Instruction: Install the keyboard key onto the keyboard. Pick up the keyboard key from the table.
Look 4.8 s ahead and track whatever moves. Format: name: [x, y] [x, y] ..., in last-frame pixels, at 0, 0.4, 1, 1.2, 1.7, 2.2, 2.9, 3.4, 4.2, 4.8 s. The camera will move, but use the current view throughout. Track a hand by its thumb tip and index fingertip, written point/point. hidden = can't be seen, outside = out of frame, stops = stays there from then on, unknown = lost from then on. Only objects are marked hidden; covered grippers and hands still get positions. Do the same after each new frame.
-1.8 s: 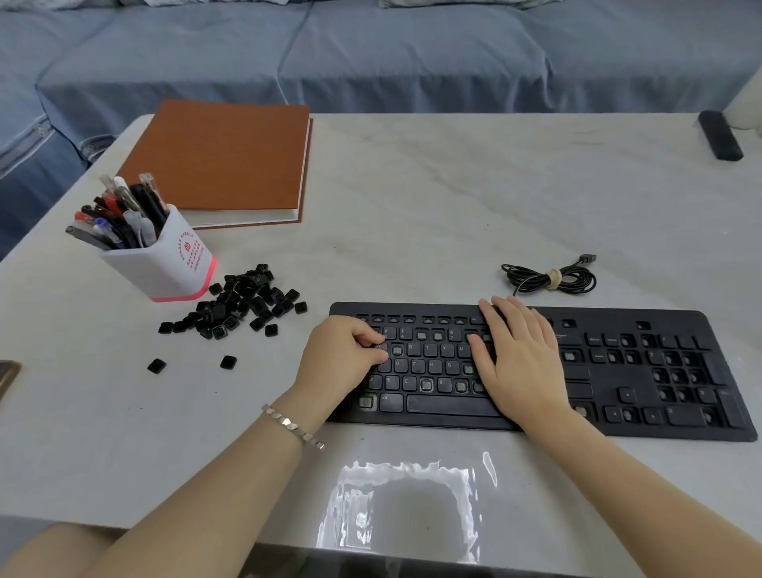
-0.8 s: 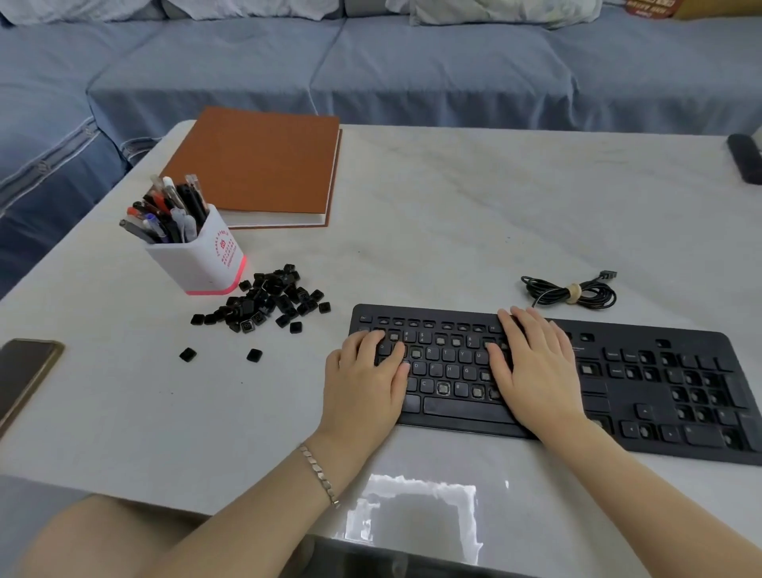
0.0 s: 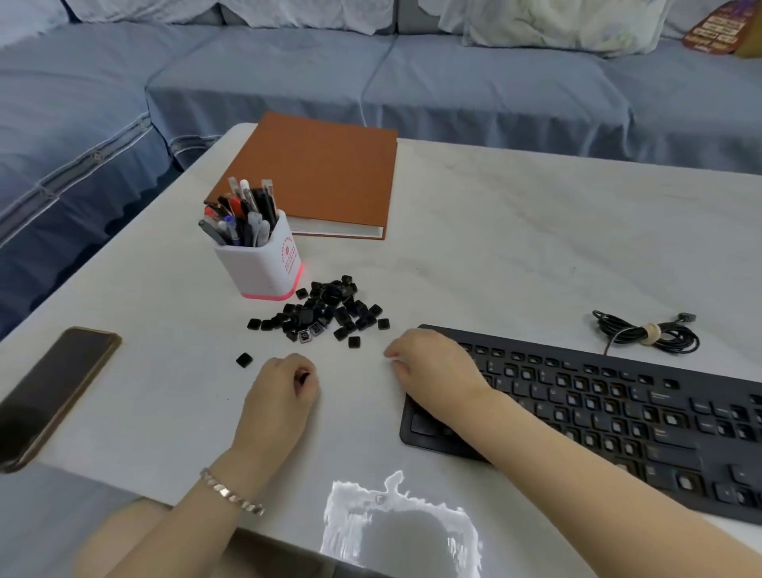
black keycap: [301, 377] [315, 352] [363, 391] [431, 421] [548, 464] [568, 472] [590, 439] [580, 435] stops
black keycap: [354, 342] [352, 346] [438, 369] [537, 447] [606, 490] [617, 493] hidden hidden hidden [632, 458]
left hand: [311, 372]/[319, 374] [309, 348]/[326, 342] [356, 393]/[371, 378] [419, 424]/[426, 410] [544, 475]/[554, 459] [559, 483]/[563, 470] [469, 408]/[439, 363] stops
right hand: [397, 350]/[381, 342] [357, 340]/[344, 337] [437, 364]/[416, 355] [505, 416]/[492, 413] [542, 467]/[540, 459] [548, 476]/[558, 469] [577, 441]/[575, 424] [568, 432]/[562, 418] [587, 448]/[564, 445] [625, 447]/[595, 410]

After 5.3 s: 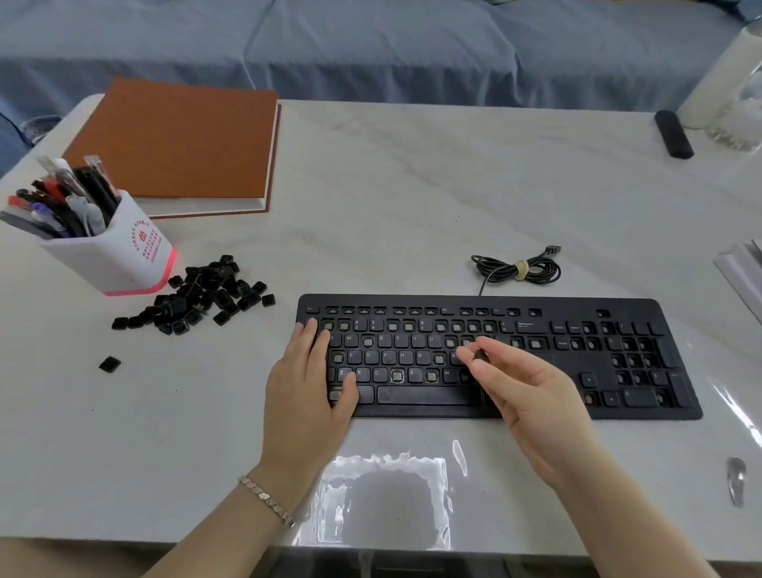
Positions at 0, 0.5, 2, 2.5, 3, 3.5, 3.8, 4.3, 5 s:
black keycap: [479, 356] [458, 368] [368, 339] [368, 340] [365, 336] hidden hidden hidden hidden
handful of black keycaps: hidden hidden hidden hidden hidden hidden hidden [194, 314] [212, 340]
left hand: [349, 369]/[325, 335] [349, 369]/[325, 338] [335, 369]/[319, 327] [338, 368]/[321, 331] [337, 367]/[323, 331] [199, 349]/[165, 316] [167, 360]/[143, 353] [217, 323]/[209, 309] [214, 329]/[205, 323]
right hand: [469, 363]/[470, 339] [441, 385]/[462, 318] [355, 343]/[356, 326] [357, 340]/[359, 323] [369, 350]/[366, 335] [373, 342]/[375, 326] stops

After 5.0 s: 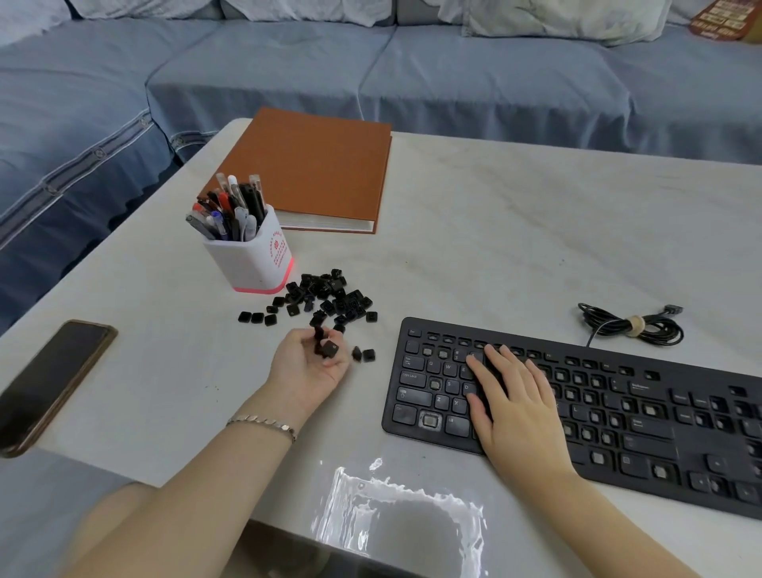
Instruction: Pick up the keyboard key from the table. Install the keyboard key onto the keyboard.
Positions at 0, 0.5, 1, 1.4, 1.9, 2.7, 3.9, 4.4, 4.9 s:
black keycap: hidden hidden [379, 380] [451, 419] [543, 428] [543, 445] outside outside outside
handful of black keycaps: [325, 346] [320, 355] [404, 378] [460, 424] hidden hidden [571, 450] [560, 445] [564, 471]
left hand: [327, 337]/[323, 330] [329, 338]/[335, 332] [388, 350]/[429, 347] [428, 379]/[476, 395] [497, 411]/[510, 420] [512, 419]/[522, 444] [576, 415]/[593, 454] [565, 413]/[587, 452] [584, 439]/[609, 450]
right hand: [474, 375]/[474, 359] [475, 376]/[473, 360] [444, 387]/[439, 373] [431, 422]/[423, 406] [525, 423]/[511, 404] [505, 453]/[505, 421] outside outside outside

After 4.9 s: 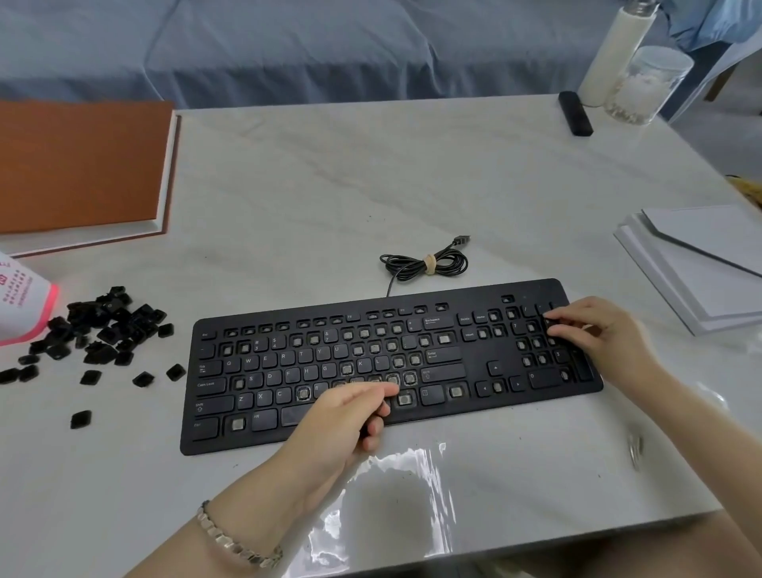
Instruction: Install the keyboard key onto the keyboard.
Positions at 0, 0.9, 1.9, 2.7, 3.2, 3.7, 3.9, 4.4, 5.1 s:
handful of black keycaps: [364, 427] [361, 399] [355, 384] [333, 393] hidden hidden hidden hidden hidden
black keycap: hidden hidden [391, 376] [418, 400] [548, 345] [527, 356] [527, 357] [532, 358] [535, 358]
left hand: [378, 389]/[402, 391] [397, 390]/[391, 386] [408, 384]/[393, 368] [349, 390]/[373, 369] [366, 394]/[368, 386] [374, 391]/[378, 390] [366, 394]/[381, 391] [395, 401]/[399, 391] [397, 400]/[397, 393]
right hand: [545, 328]/[542, 316] [554, 327]/[544, 317] [524, 342]/[528, 328] [420, 395]/[411, 383] [540, 352]/[537, 331] [528, 363]/[526, 354] [531, 366]/[527, 357] stops

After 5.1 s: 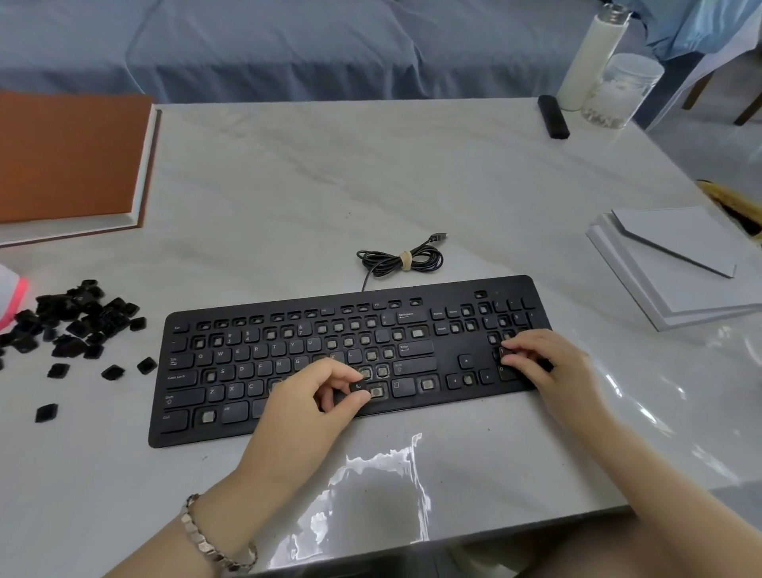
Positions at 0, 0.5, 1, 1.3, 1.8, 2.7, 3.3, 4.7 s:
black keycap: [358, 386] [352, 391] [351, 391] [351, 391] [351, 391] [376, 379] [482, 301] [482, 292]
left hand: [367, 392]/[366, 384] [359, 395]/[359, 391] [358, 395]/[357, 390] [357, 393]/[356, 388] [358, 394]/[357, 389] [385, 384]/[380, 376] [332, 375]/[361, 343] [360, 349]/[361, 325]
right hand: [505, 359]/[499, 349] [500, 355]/[493, 348] [501, 350]/[495, 344] [504, 355]/[499, 349] [499, 352]/[498, 347] [462, 360]/[461, 350] [482, 304]/[479, 299] [486, 300]/[479, 288]

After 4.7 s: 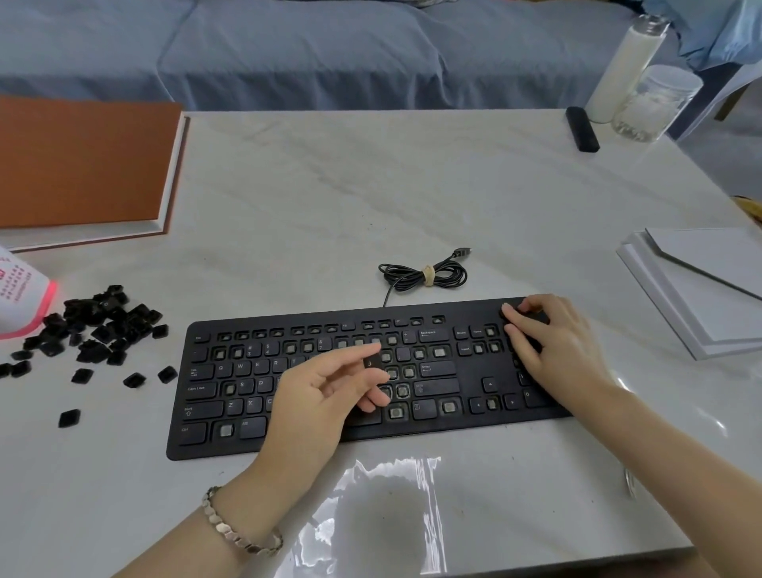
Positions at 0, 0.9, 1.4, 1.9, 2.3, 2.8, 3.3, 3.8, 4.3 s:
black keycap: hidden [352, 411] [325, 424] [351, 370] [345, 374] [342, 375] [337, 376] [338, 377] hidden
left hand: [384, 372]/[385, 346] [349, 414]/[346, 409] [319, 422]/[323, 425] [278, 394]/[274, 360] [276, 402]/[274, 364] [275, 401]/[272, 362] [275, 403]/[272, 362] [276, 403]/[275, 366] [88, 409]/[86, 384]
right hand: [512, 320]/[504, 307] [369, 417]/[356, 389] [315, 436]/[305, 415] [339, 370]/[338, 355] [335, 368]/[334, 352] [342, 394]/[337, 381] [331, 388]/[341, 368] [337, 389]/[342, 375] [195, 376]/[185, 359]

